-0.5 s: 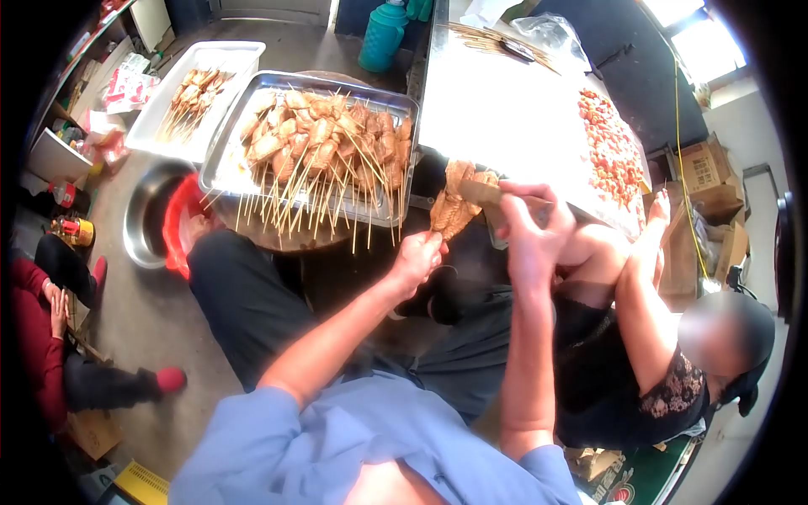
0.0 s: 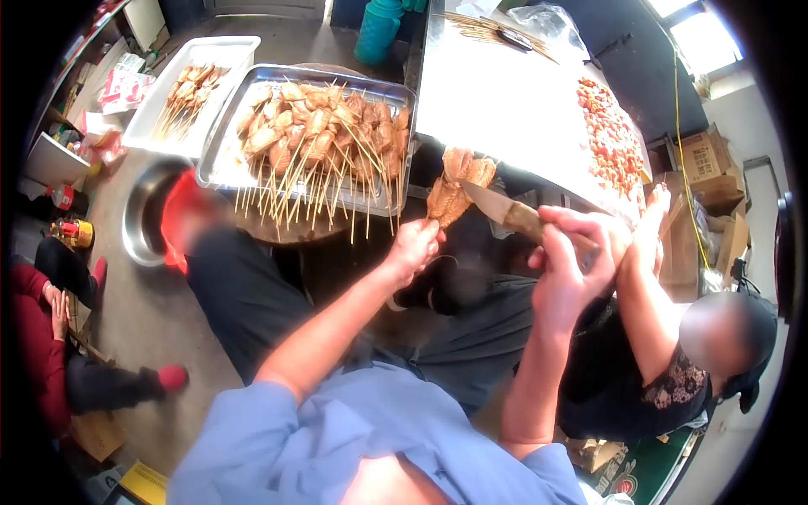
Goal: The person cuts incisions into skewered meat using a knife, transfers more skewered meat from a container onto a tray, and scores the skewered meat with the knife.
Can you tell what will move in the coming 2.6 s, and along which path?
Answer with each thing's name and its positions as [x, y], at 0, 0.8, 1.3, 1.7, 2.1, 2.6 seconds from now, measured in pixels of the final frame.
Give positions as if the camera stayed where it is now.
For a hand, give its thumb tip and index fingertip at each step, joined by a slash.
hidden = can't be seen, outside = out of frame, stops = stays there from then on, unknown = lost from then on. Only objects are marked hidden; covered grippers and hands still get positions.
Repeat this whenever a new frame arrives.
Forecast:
knife with wooden handle: [515, 215] [498, 223] [471, 149] [471, 195] [485, 222] [477, 230]
bunch of meat skewers: [456, 188] [457, 187] [442, 203] [452, 184] [460, 183] [460, 185]
right hand: [551, 225]/[562, 223] [519, 226]/[529, 223] [458, 155]/[465, 152] [458, 188]/[463, 185] [481, 215]/[485, 211] [482, 232]/[486, 226]

